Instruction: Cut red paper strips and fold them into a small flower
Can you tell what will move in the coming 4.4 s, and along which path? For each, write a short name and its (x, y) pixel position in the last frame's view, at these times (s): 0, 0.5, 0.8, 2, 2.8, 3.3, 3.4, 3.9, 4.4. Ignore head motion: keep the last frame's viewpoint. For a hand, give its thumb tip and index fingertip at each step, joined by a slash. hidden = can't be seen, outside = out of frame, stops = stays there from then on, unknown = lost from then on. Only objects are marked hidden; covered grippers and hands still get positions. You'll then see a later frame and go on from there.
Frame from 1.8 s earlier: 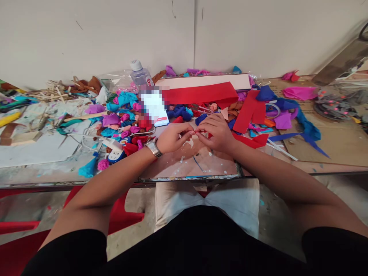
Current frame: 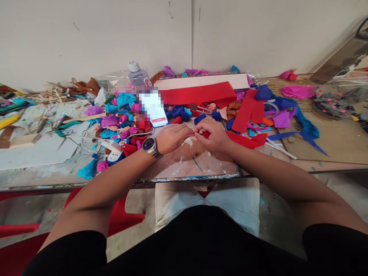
left hand: (193, 136)/(193, 134) (197, 134)/(193, 142) (192, 136)/(193, 136) (190, 137)/(193, 137) (195, 134)/(192, 137) (191, 135)/(192, 134) stops

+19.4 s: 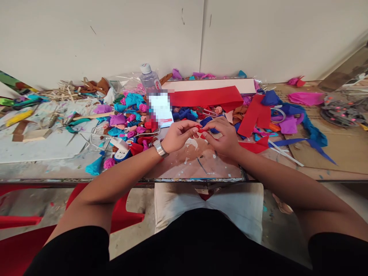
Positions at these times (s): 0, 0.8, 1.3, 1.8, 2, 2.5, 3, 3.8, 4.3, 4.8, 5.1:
left hand: (200, 130)/(201, 128) (198, 126)/(201, 127) (200, 129)/(204, 130) (201, 134)/(205, 131) (202, 135)/(205, 133) (202, 136)/(201, 131) (200, 133)/(200, 128) (201, 134)/(205, 129) (201, 134)/(208, 130) (202, 135)/(206, 134) (201, 131)/(201, 132)

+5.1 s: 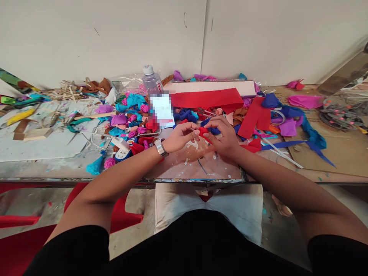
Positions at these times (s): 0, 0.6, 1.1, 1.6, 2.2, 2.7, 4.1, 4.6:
left hand: (202, 132)/(201, 133) (201, 134)/(198, 129) (202, 135)/(198, 129) (200, 133)/(200, 125) (202, 137)/(201, 131) stops

